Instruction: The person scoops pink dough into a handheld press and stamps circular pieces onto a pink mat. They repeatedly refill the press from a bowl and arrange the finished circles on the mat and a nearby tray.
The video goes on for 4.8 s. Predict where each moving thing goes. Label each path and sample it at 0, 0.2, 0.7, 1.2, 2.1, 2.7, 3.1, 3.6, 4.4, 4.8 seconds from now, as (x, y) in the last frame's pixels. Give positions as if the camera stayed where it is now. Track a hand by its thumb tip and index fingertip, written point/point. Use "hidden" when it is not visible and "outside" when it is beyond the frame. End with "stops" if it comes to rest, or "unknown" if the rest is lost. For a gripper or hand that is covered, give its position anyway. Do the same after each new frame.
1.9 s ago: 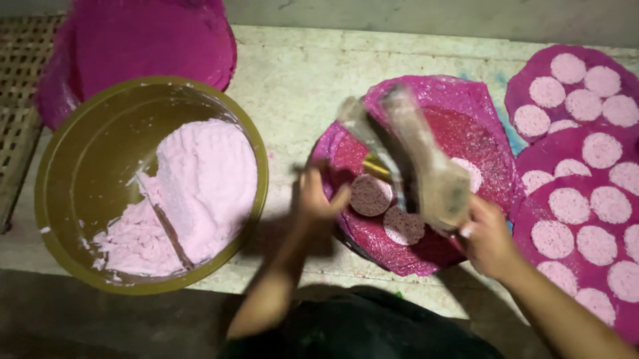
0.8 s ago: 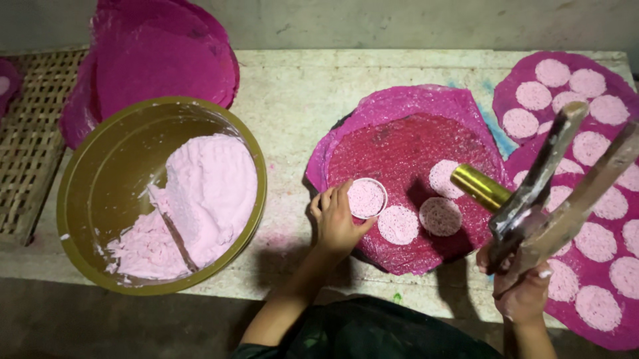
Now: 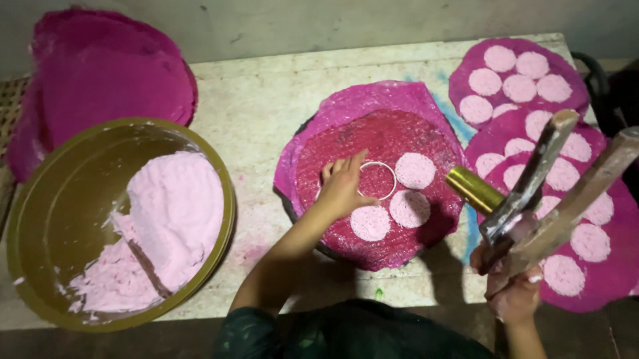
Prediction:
wooden hand press with brass cylinder: (529, 209) (538, 211) (393, 177) (378, 169) (383, 147) (287, 357) outside (41, 291) outside (116, 246)
long flat spatula: (145, 264) (145, 264) (145, 264) (145, 264) (145, 264) (145, 264) (145, 264) (145, 264) (102, 209) (169, 234)
left hand: (381, 201)/(363, 148) (384, 182)/(368, 147) (306, 122)/(343, 127) (297, 133)/(317, 145) (304, 116)/(327, 123) outside/(301, 338) outside (60, 343)/(65, 325) outside (123, 250)/(122, 229)
right hand: (540, 276)/(504, 261) (552, 280)/(511, 263) (440, 179)/(445, 217) (409, 167)/(429, 196) (420, 147)/(432, 157) outside/(318, 283) outside (35, 206)/outside (128, 207)/(113, 202) (142, 263)/(124, 252)

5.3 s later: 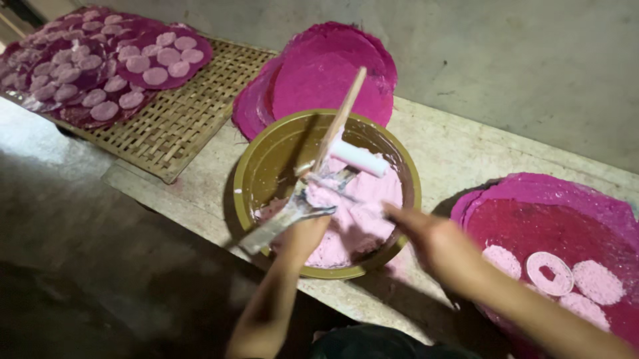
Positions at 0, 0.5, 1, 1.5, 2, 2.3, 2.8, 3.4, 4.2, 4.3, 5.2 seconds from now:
wooden hand press with brass cylinder: (315, 184) (318, 181) (349, 214) (340, 217) (309, 199) (297, 195) (277, 159) (535, 314) outside outside (630, 270)
long flat spatula: (364, 202) (369, 224) (456, 224) (461, 224) (363, 214) (361, 226) (371, 227) (375, 206) stops
left hand: (328, 205)/(317, 189) (336, 192)/(295, 155) (352, 222)/(346, 189) (343, 235)/(342, 200) (313, 208)/(297, 182) (313, 202)/(287, 164) (299, 189)/(297, 177) (508, 329)/(528, 309) outside (615, 204)/outside (563, 187)/(588, 200)
right hand: (409, 234)/(386, 203) (386, 234)/(375, 212) (392, 235)/(378, 223) (396, 241)/(375, 223) (384, 238)/(373, 219) (371, 241)/(358, 221) (381, 231)/(367, 205) outside outside outside outside

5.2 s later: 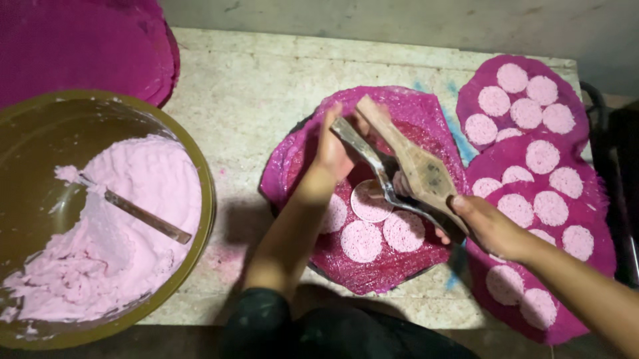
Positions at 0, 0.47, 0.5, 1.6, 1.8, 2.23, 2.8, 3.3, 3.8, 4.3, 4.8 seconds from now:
wooden hand press with brass cylinder: (409, 177) (456, 179) (461, 180) (562, 247) (559, 246) (572, 248) (550, 248) (516, 245) (411, 216) (341, 202) (343, 192)
white ring mold: (371, 200) (371, 200) (371, 200) (376, 197) (376, 197) (354, 153) (337, 180) (331, 201) (326, 216) stops
stack of round mats with red top: (364, 189) (364, 189) (364, 189) (364, 189) (364, 189) (364, 189) (379, 187) (376, 192) stops
left hand: (341, 110)/(365, 117) (354, 209)/(364, 185) (353, 211)/(365, 188) (387, 223)/(372, 172) (388, 224)/(374, 173) (364, 173)/(339, 124) (289, 204)/(280, 182) (321, 222)/(324, 216) (330, 218)/(334, 196) (245, 154)/(266, 156) (262, 156)/(277, 157)
right hand: (455, 197)/(439, 226) (502, 224)/(451, 225) (505, 230)/(453, 226) (565, 319)/(507, 255) (565, 317)/(505, 255) (583, 326)/(512, 258) (568, 313)/(496, 260) (540, 314)/(480, 263) (456, 252)/(414, 254) (381, 197)/(397, 241) (373, 197)/(391, 223)

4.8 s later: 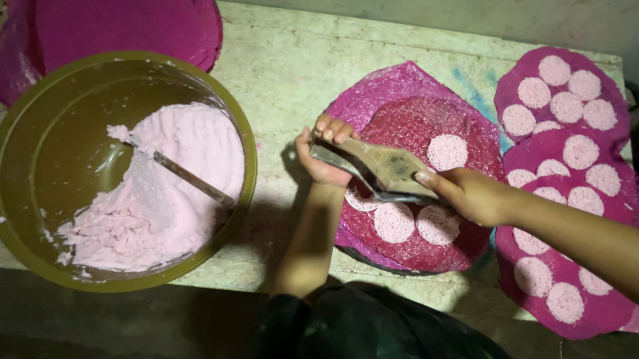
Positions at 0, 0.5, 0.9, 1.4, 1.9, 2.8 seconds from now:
wooden hand press with brass cylinder: (384, 170) (364, 166) (376, 162) (357, 161) (502, 177) (577, 231)
white ring mold: (362, 192) (362, 192) (362, 192) (362, 192) (365, 193) (400, 146)
left hand: (304, 129)/(319, 131) (281, 115)/(301, 122) (299, 115)/(317, 120) (276, 108)/(309, 109) (365, 221)/(364, 155) (366, 157)/(365, 127)
right hand: (416, 175)/(429, 203) (399, 177)/(401, 196) (414, 168)/(428, 196) (404, 174)/(402, 188) (531, 230)/(475, 212) (597, 294)/(537, 259)

